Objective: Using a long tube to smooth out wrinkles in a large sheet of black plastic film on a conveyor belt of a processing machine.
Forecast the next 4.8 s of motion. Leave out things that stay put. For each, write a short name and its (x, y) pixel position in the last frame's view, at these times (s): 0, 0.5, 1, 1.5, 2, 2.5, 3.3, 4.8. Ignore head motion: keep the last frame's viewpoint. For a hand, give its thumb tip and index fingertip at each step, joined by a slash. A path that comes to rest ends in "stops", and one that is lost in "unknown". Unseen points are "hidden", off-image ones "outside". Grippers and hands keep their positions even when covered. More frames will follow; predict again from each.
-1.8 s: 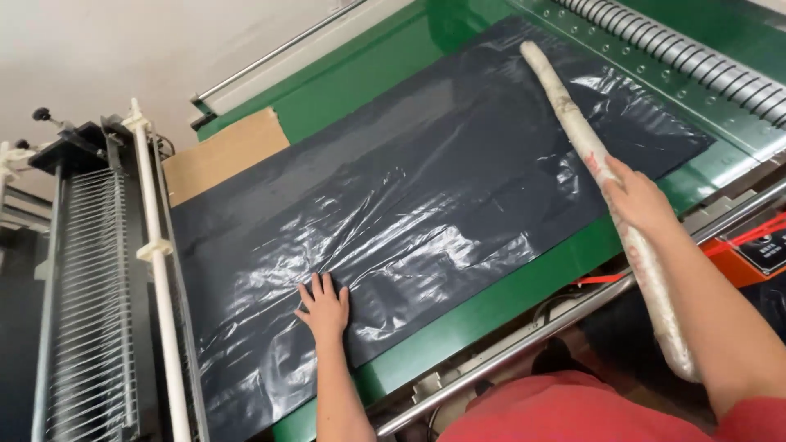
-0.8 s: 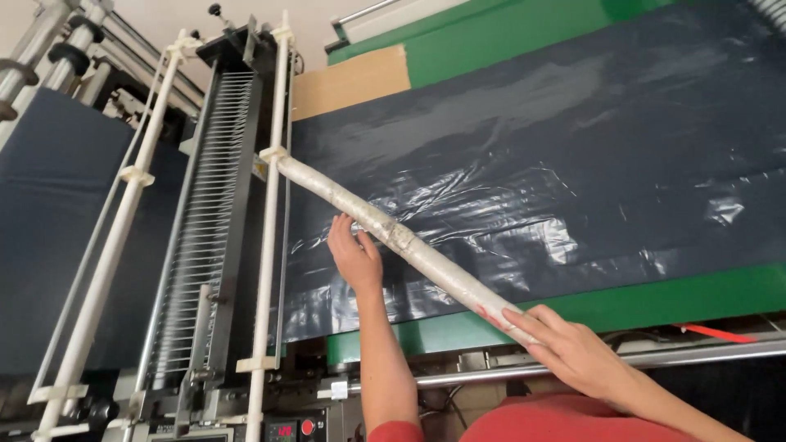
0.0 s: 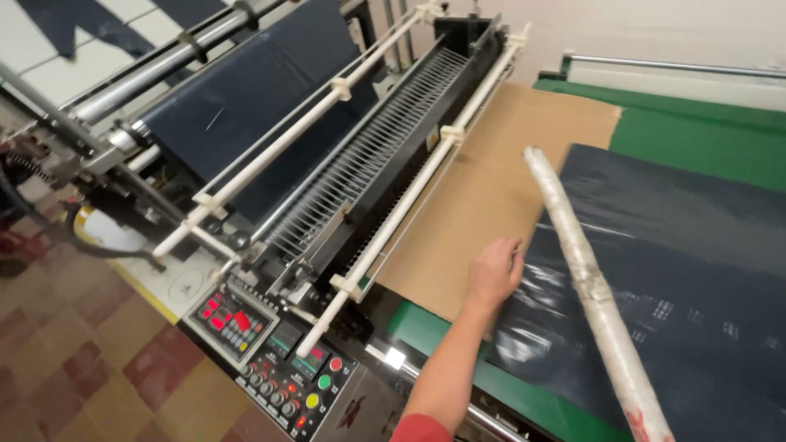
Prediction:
long white wrapped tube: hidden hidden (551, 329) (646, 370) outside outside (521, 336) outside
left hand: (519, 254)/(521, 242) (510, 246)/(513, 238) (491, 238)/(491, 225) (523, 259)/(517, 237) (580, 326)/(579, 296) (575, 301)/(575, 272) (455, 233)/(447, 214) (558, 301)/(554, 274)

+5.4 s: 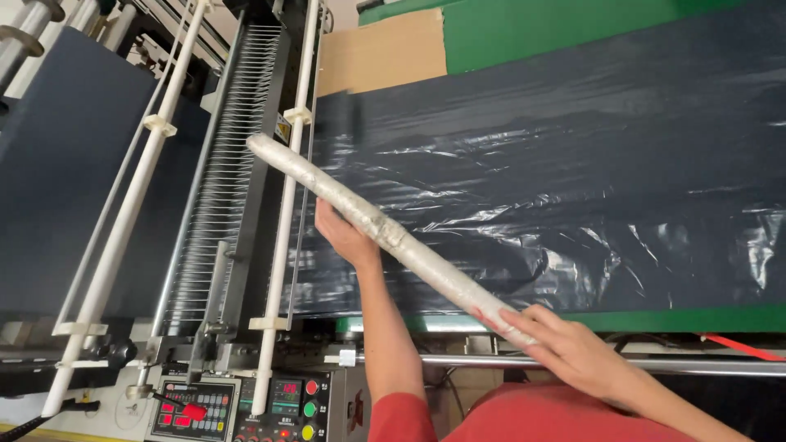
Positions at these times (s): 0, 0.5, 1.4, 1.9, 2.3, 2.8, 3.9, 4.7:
long white wrapped tube: (448, 282) (759, 245) (510, 242) (510, 255) outside (622, 233) outside (690, 228)
left hand: (348, 204)/(328, 196) (427, 214)/(415, 195) (382, 203)/(373, 189) (386, 201)/(380, 191) (433, 219)/(423, 203) (413, 207)/(404, 186) (434, 217)/(419, 195) (439, 209)/(429, 190)
right hand: (530, 342)/(502, 310) (772, 280)/(777, 252) (586, 317)/(571, 277) (584, 321)/(563, 285) outside (658, 312)/(660, 267) outside (706, 311)/(715, 266)

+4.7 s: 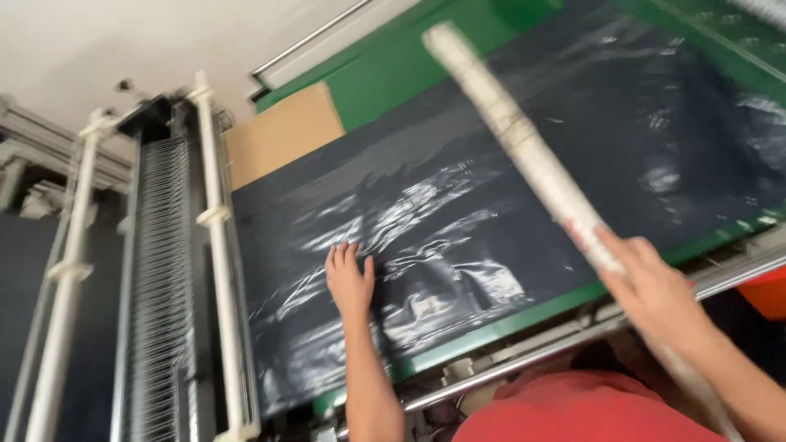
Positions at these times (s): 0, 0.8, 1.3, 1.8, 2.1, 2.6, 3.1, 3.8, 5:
long white wrapped tube: (567, 209) (548, 224) (735, 188) (446, 302) (423, 316) (535, 255) (661, 185) (415, 324) (669, 179)
left hand: (368, 259)/(354, 245) (351, 275)/(334, 263) (381, 273)/(366, 260) (307, 282)/(296, 268) (297, 287)/(281, 279) (390, 275)/(371, 258) (387, 272)/(368, 256) (300, 288)/(277, 280) (384, 270)/(365, 254)
right hand: (607, 275)/(599, 233) (599, 273)/(586, 244) (738, 211)/(754, 181) (527, 345)/(498, 315) (512, 352)/(481, 326) unknown

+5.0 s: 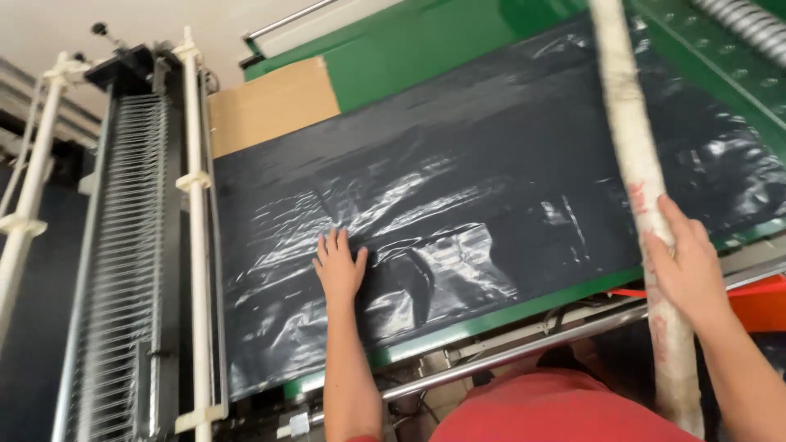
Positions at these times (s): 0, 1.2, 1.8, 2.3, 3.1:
long white wrapped tube: (642, 184) (692, 212) (480, 248) (421, 300) (674, 209)
left hand: (362, 250)/(344, 233) (372, 252)/(351, 235) (329, 243)/(313, 228) (310, 252)/(291, 243) (370, 254)/(348, 239)
right hand: (651, 239)/(662, 200) (702, 266)/(714, 232) (546, 310)/(531, 279) (504, 337)/(480, 311) (689, 247)/(696, 217)

